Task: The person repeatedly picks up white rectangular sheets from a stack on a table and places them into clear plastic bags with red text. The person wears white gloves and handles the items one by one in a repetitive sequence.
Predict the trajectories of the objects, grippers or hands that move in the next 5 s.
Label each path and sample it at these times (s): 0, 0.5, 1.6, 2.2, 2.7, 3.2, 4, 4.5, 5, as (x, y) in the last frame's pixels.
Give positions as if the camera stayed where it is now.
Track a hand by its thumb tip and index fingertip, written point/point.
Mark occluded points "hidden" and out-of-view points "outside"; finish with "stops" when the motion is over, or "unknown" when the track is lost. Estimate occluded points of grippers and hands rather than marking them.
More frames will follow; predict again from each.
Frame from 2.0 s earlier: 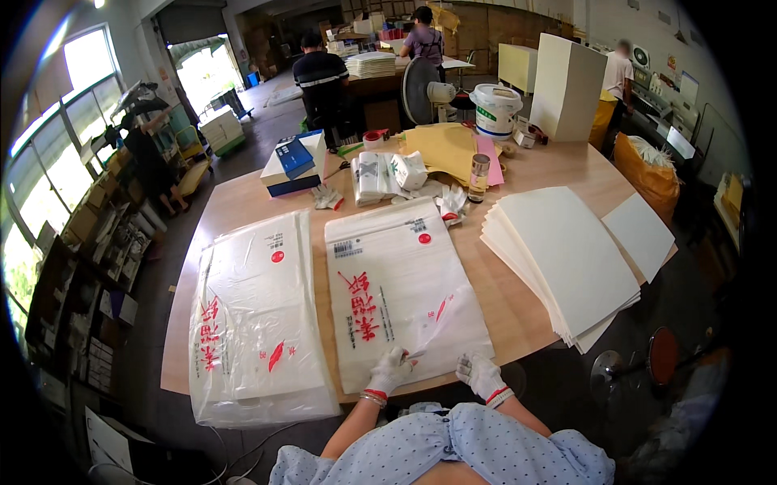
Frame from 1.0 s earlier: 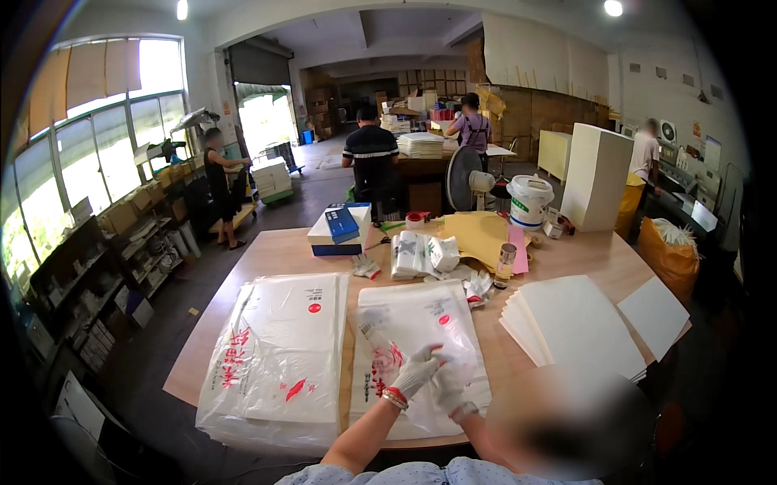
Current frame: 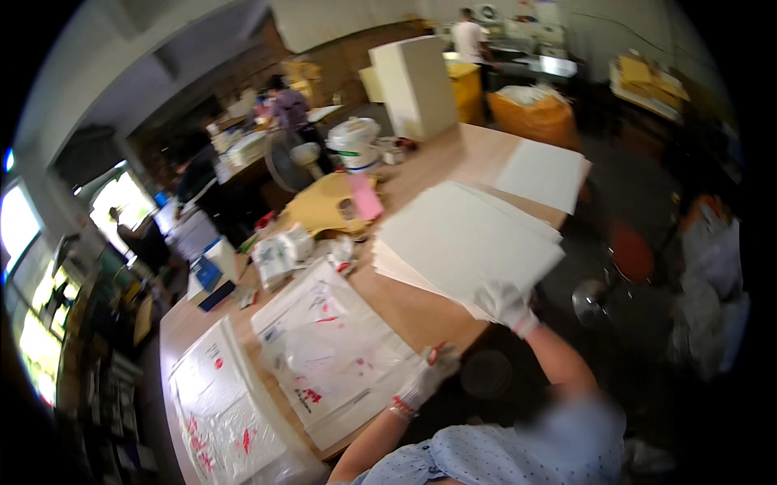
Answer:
clear plastic bag with red text: (330, 348) (330, 348) (353, 315) (350, 333) (373, 380) (290, 384) (230, 410) stops
white rectangular sheet: (467, 246) (450, 319) (373, 347) (376, 380) (365, 383) (271, 385) (226, 397) stops
clear plastic bag with red text: hidden hidden (227, 370) (227, 370) (227, 370) (227, 370) (227, 370) (227, 370) (318, 336)
left hand: (434, 354)/(441, 352) (459, 395)/(448, 370) (418, 341)/(417, 315) (315, 398)/(317, 397) (371, 477)/(364, 476) (245, 472)/(252, 471) (378, 411)/(371, 404) (374, 394)/(367, 387) (350, 382)/(351, 378)
right hand: (483, 303)/(484, 297) (495, 350)/(485, 348) (427, 354)/(429, 339) (435, 333)/(427, 312) (477, 399)/(471, 379) (383, 401)/(376, 395) (356, 428)/(351, 421) (352, 418)/(350, 411) (347, 411)/(344, 401)

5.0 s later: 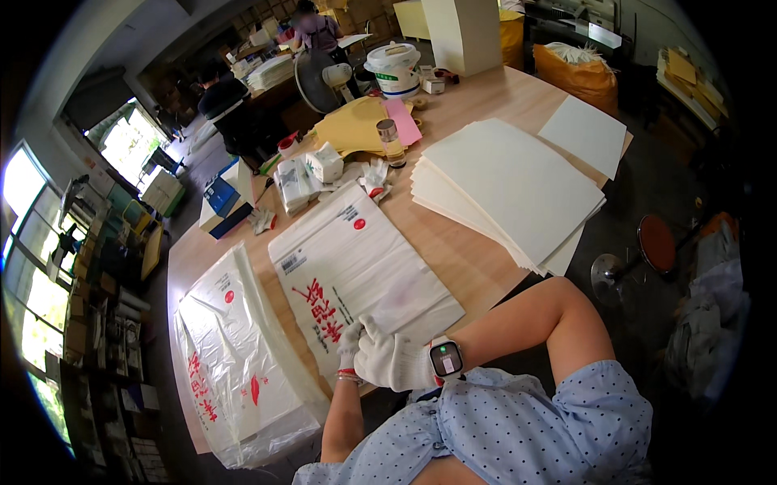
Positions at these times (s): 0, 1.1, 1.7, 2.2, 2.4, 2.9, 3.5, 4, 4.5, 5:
clear plastic bag with red text: (361, 279) (362, 286) (385, 271) (399, 281) (397, 277) (397, 277) (376, 287) (389, 294) (395, 271) (377, 255)
white rectangular sheet: (514, 186) (514, 186) (514, 186) (521, 180) (524, 180) (508, 280) (527, 246) (481, 305) (439, 317) (419, 303)
left hand: (372, 329)/(372, 324) (367, 305)/(373, 308) (364, 279)/(358, 267) (338, 313)/(307, 294) (427, 334)/(426, 315) (464, 320)/(469, 303) (333, 296)/(330, 282) (353, 301)/(345, 292) (381, 267)/(384, 257) (432, 314)/(432, 296)
right hand: (375, 366)/(372, 354) (435, 298)/(431, 298) (395, 295)/(396, 291) (523, 262)/(526, 236) (535, 230)/(532, 222) (564, 282)/(551, 284) (537, 327)/(538, 316) (539, 373)/(538, 372) (513, 374)/(514, 362) (454, 259)/(463, 239)

